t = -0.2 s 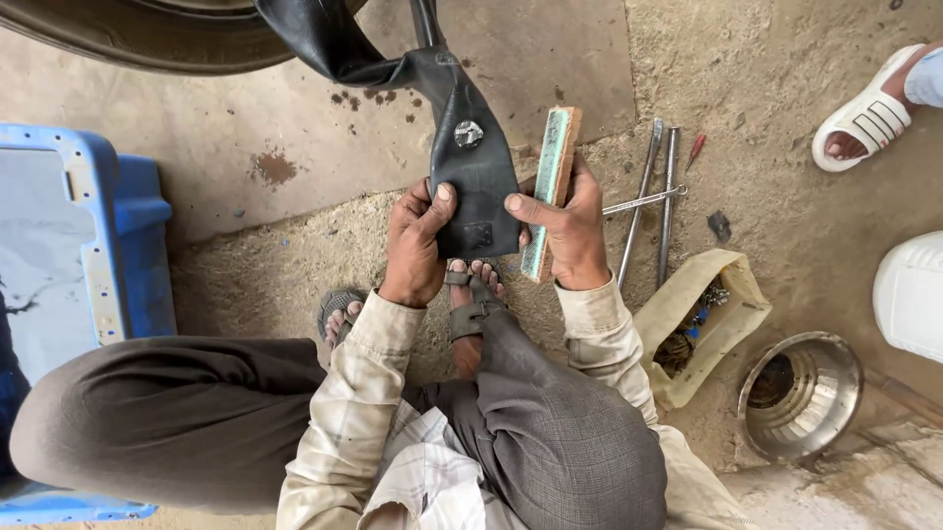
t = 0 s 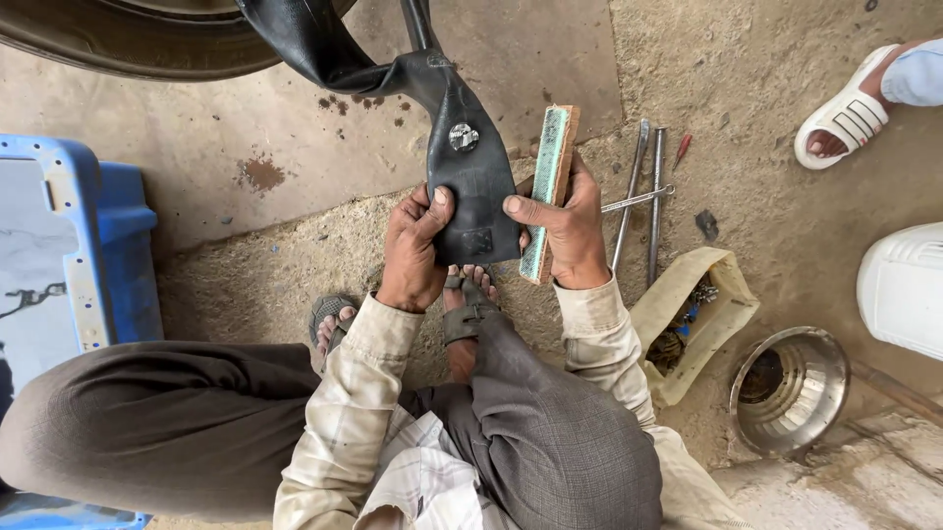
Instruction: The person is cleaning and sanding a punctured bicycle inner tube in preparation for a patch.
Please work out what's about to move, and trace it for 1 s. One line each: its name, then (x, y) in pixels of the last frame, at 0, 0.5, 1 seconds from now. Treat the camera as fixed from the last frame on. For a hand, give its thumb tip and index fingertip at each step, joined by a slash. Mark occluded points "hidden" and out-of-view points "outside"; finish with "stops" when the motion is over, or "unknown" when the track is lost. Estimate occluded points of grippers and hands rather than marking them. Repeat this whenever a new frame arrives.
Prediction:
green and brown sanding block: (550, 191) (552, 198) (547, 256)
left hand: (445, 189)/(461, 190) (437, 196)/(451, 195) (428, 194)/(435, 185)
right hand: (508, 201)/(531, 150) (521, 202)/(541, 157) (538, 270)/(558, 255)

